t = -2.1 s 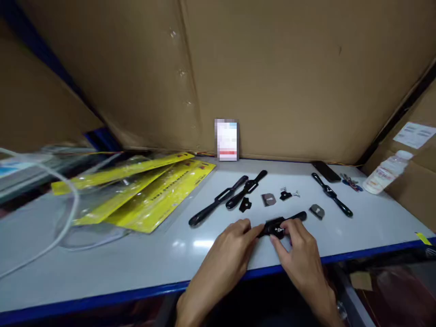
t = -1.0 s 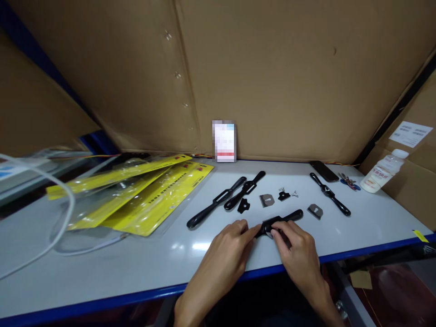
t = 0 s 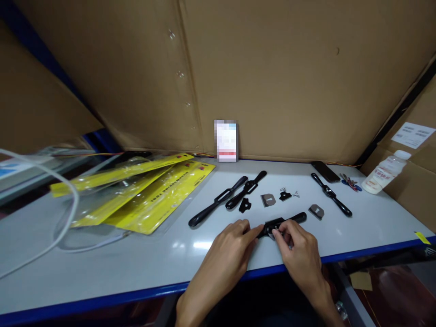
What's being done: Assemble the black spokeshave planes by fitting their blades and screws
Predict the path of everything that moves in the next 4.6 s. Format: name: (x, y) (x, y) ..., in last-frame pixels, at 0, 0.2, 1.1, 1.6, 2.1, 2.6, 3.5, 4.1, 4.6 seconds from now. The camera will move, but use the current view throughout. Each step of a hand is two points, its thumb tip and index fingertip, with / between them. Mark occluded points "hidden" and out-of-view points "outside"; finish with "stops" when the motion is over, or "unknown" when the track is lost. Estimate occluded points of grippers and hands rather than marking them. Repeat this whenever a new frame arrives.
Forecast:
right hand: (276, 229)/(278, 236) (276, 232)/(274, 233) (282, 229)/(274, 225) (279, 226)/(279, 234) (279, 226)/(279, 238) (277, 228)/(279, 232) (278, 227)/(280, 233) (278, 233)/(271, 235) (282, 226)/(283, 233)

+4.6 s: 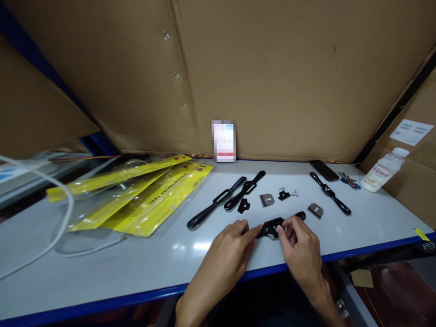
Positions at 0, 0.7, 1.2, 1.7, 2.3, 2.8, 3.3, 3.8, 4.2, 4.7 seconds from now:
left hand: (249, 238)/(265, 226) (249, 238)/(265, 226) (249, 238)/(264, 227) (249, 238)/(263, 226) (252, 238)/(261, 228) (252, 236)/(261, 226) (253, 237)/(259, 226) (247, 239)/(252, 226) (253, 239)/(258, 227) (253, 236)/(264, 226)
right hand: (281, 226)/(282, 232) (278, 227)/(275, 229) (275, 225)/(282, 235) (285, 231)/(274, 228) (278, 231)/(269, 230) (275, 231)/(271, 235) (273, 232)/(270, 235) (272, 234)/(269, 237) (274, 233)/(270, 237) (279, 229)/(273, 237)

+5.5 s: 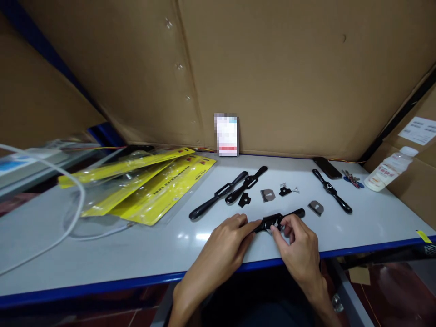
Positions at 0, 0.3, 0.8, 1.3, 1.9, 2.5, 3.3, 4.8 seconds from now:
right hand: (274, 225)/(281, 228) (283, 226)/(270, 226) (282, 226)/(272, 220) (282, 225)/(277, 222) (280, 224)/(277, 219) (289, 223)/(286, 227) (280, 227)/(273, 230) (276, 225)/(271, 220)

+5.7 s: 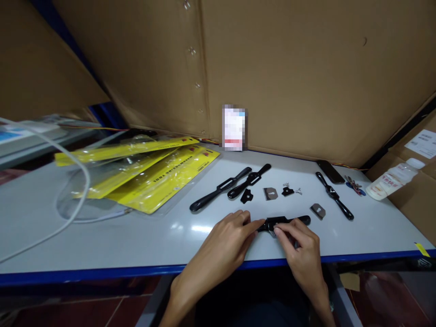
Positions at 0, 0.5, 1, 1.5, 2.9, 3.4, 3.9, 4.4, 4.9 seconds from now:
black spokeshave with blade and screw: (275, 223) (275, 224) (275, 224) (275, 224) (275, 224) (275, 225) (280, 222) (306, 190) (308, 188)
left hand: (252, 230)/(267, 222) (252, 229)/(267, 222) (252, 229)/(267, 222) (253, 229)/(266, 222) (252, 230)/(266, 223) (254, 231)/(266, 221) (257, 229)/(268, 221) (257, 228)/(268, 215) (234, 209)/(245, 212)
right hand: (278, 228)/(273, 228) (280, 226)/(274, 225) (278, 226)/(277, 224) (281, 225)/(280, 234) (275, 226)/(280, 228) (276, 228)/(277, 231) (283, 226)/(280, 226) (296, 211)/(295, 202) (239, 214)/(232, 189)

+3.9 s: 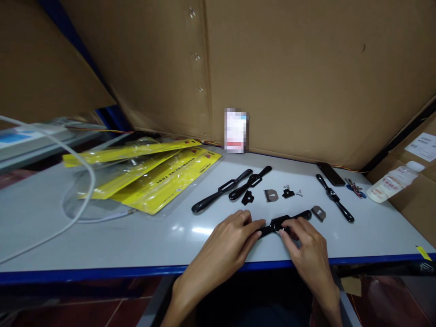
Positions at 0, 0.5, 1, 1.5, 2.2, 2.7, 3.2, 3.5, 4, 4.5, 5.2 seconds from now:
black spokeshave with blade and screw: (280, 223) (306, 192) stops
black spokeshave body: (255, 180) (255, 180) (254, 180) (253, 186) (247, 200) (249, 205) (253, 219) (261, 224) (262, 226) (263, 235) (265, 236)
gray slotted blade: (319, 213) (319, 213) (319, 213) (319, 213) (319, 213) (318, 211) (308, 213) (308, 211) (307, 209) (311, 236) (317, 249)
black cap iron: (247, 197) (247, 197) hidden hidden (290, 209) stops
left hand: (258, 230)/(268, 222) (258, 230)/(268, 217) (235, 211)/(245, 213) (245, 211)/(255, 201) (237, 214)/(245, 200) (227, 223)/(244, 200) (231, 224)/(249, 209) (237, 229)/(262, 213) (247, 226)/(264, 220) (248, 227)/(263, 224) (256, 231)/(268, 227)
right hand: (283, 228)/(280, 228) (296, 213)/(295, 203) (240, 215)/(233, 191) (245, 231)/(244, 210) (292, 224)/(291, 202) (311, 232)/(312, 214) (312, 226)/(304, 211) (301, 214)/(296, 201) (315, 219)/(307, 206) (315, 265)/(309, 233) (326, 253)/(316, 249)

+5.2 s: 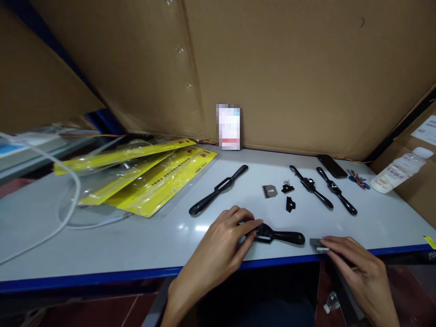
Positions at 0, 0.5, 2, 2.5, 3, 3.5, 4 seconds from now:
gray slotted blade: (318, 244) (278, 249) (261, 228) stops
left hand: (253, 229)/(267, 224) (253, 232)/(266, 225) (255, 237)/(261, 222) (256, 236)/(255, 230) (257, 234)/(254, 230) (256, 235)/(256, 230) (256, 234)/(257, 227)
right hand: (327, 248)/(318, 244) (291, 250)/(281, 251) (270, 238)/(269, 215) (272, 236)/(267, 220) (272, 235)/(265, 220) (279, 229)/(272, 217) (302, 203)/(286, 190)

